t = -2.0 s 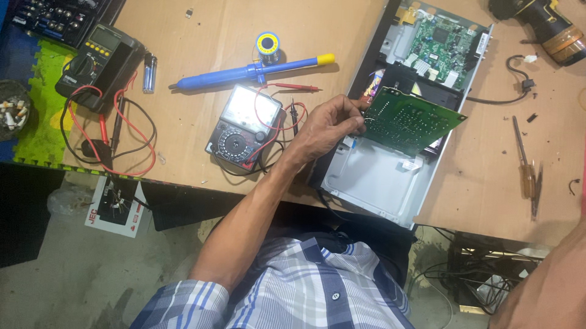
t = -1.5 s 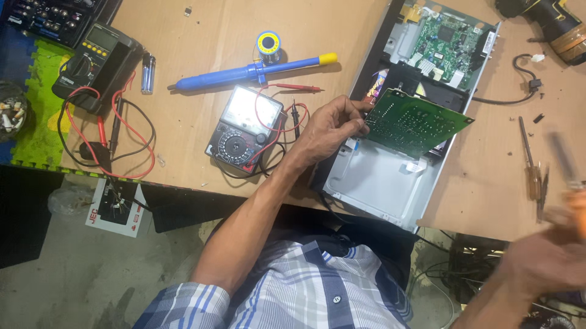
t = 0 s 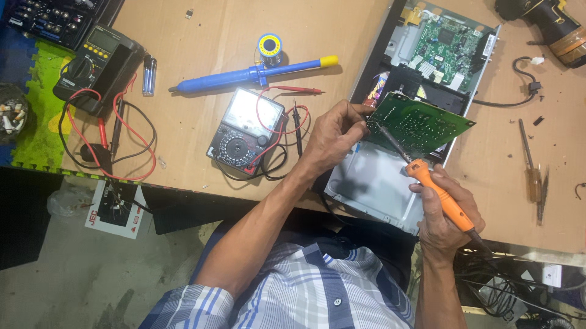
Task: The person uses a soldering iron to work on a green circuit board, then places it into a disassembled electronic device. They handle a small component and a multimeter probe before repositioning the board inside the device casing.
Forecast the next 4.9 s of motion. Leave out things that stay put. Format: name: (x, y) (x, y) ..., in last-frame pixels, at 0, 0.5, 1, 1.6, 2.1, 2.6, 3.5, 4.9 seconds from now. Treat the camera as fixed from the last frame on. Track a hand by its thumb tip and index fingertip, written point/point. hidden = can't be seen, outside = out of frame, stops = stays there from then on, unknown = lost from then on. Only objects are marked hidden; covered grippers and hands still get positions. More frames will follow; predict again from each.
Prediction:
orange soldering iron: (432, 187) (433, 188) (432, 187) (434, 188) (429, 186) (428, 185) (427, 186) outside
right hand: (428, 188)/(436, 178) (429, 189)/(436, 179) (429, 187)/(436, 177) (435, 190)/(442, 178) (427, 187)/(434, 177) (425, 186)/(432, 176) (425, 188)/(431, 177) outside

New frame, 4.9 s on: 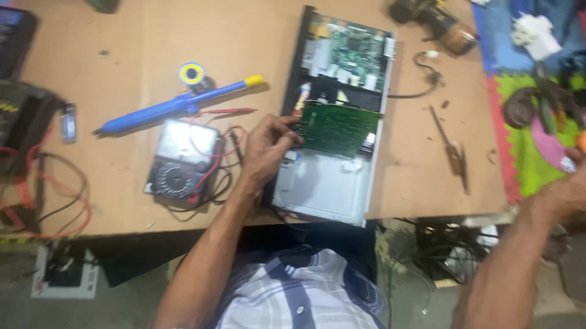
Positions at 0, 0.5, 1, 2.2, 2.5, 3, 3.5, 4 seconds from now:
green and tan circuit board: (338, 130) (337, 128) (336, 126) (322, 160) (315, 169) (314, 182) stops
left hand: (292, 137)/(290, 137) (294, 137)/(293, 136) (295, 136)/(295, 134) (299, 253)/(301, 244) (285, 217)/(285, 202) (298, 207)/(294, 209) (302, 233)/(299, 216) (296, 234)/(298, 211)

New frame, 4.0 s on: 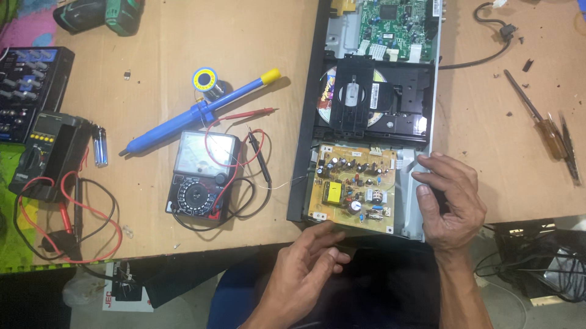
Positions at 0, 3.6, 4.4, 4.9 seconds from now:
right hand: (421, 184)/(416, 174) (438, 184)/(425, 178) stops

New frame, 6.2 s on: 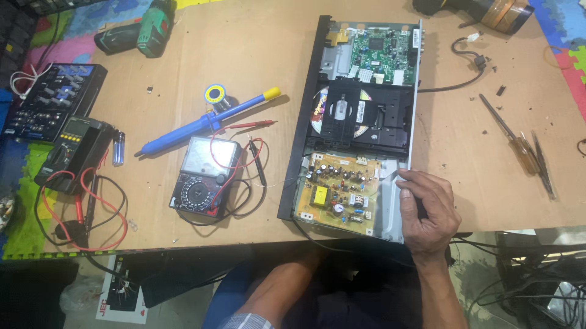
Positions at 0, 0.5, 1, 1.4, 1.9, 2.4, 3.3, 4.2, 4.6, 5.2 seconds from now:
left hand: (373, 271)/(365, 270) (378, 264)/(368, 263) (321, 269)/(331, 263) (327, 218)/(338, 180) (322, 216)/(341, 167) (322, 218)/(337, 169) (321, 217)/(335, 171) (322, 219)/(328, 186) (322, 219)/(327, 185) (319, 171)/(320, 174)
right hand: (407, 186)/(395, 183) (403, 186)/(392, 183) (398, 189)/(393, 183) (397, 188)/(391, 182) (395, 187)/(390, 181) (341, 207)/(347, 195) (339, 204)/(335, 197) (341, 208)/(337, 195) (343, 206)/(340, 195) (337, 201)/(338, 193)

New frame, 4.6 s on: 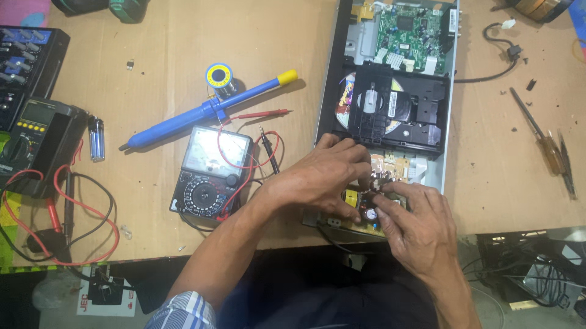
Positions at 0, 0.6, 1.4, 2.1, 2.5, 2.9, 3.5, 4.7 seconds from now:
left hand: (356, 224)/(361, 186) (356, 172)/(354, 175) (353, 175)/(352, 179) (355, 169)/(351, 176) (356, 171)/(354, 177) (366, 176)/(369, 167) (371, 171)/(365, 167) (361, 172)/(347, 176)

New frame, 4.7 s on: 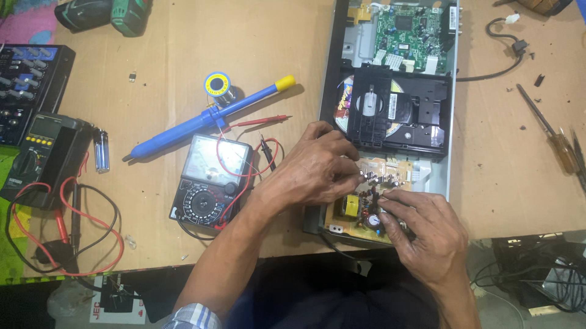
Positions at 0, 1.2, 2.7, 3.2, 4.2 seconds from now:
left hand: (361, 177)/(347, 181) (367, 185)/(356, 183) (367, 182)/(358, 180) (366, 181)/(359, 181) (369, 186)/(374, 183)
right hand: (380, 212)/(383, 202) (380, 215)/(383, 203) (380, 213)/(383, 201) (381, 214)/(384, 203) (380, 215)/(406, 169)

